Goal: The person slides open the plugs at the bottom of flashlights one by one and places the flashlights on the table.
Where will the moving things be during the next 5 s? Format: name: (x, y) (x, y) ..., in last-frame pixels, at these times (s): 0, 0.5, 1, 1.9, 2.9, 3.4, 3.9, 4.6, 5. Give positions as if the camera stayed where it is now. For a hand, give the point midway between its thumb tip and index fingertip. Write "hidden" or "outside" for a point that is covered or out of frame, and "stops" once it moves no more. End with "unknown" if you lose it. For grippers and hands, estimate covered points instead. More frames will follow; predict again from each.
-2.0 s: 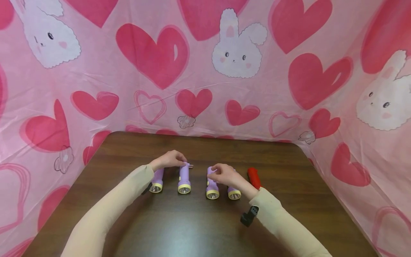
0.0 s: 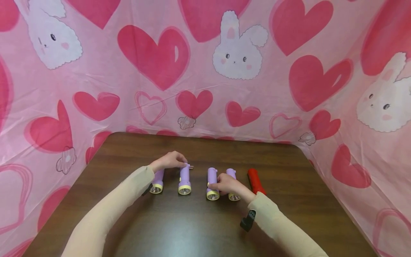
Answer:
purple flashlight with yellow rim: (213, 183) (213, 184) (211, 183) (211, 183) (209, 179) (209, 178) (209, 176) stops
left hand: (186, 166) (186, 166) (186, 166) (186, 166) (185, 163) (185, 157) (186, 155) (193, 155) (197, 154)
right hand: (213, 190) (212, 189) (210, 188) (210, 188) (208, 184) (208, 182) (208, 181) (207, 179) (208, 177)

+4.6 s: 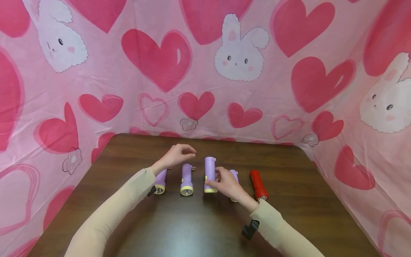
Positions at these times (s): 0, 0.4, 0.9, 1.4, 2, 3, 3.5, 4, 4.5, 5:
left hand: (195, 155) (199, 155) (202, 154) (205, 154) (206, 155) stops
right hand: (209, 179) (210, 177) (209, 176) (208, 175) (208, 174) (207, 174) (208, 172) stops

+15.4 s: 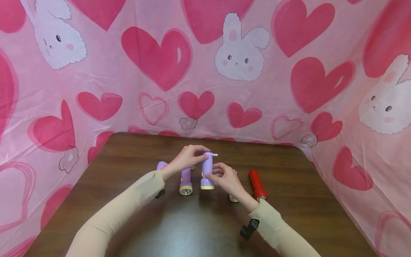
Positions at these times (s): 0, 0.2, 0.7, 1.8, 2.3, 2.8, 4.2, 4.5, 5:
purple flashlight with yellow rim: (207, 171) (208, 171) (208, 171) (208, 174) (208, 174) (208, 175) (207, 178) stops
left hand: (209, 155) (209, 156) (209, 156) (210, 159) (209, 160) (209, 161) (208, 166) stops
right hand: (208, 173) (209, 174) (209, 173) (209, 176) (208, 178) (208, 180) (205, 184) stops

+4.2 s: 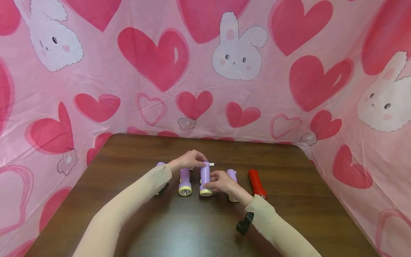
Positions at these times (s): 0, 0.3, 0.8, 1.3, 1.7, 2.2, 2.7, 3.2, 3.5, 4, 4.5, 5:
right hand: (204, 184) (205, 184) (206, 185) (206, 184) (206, 184) (206, 184) (208, 181) (212, 176) (216, 175) (223, 175) (231, 176) (235, 179)

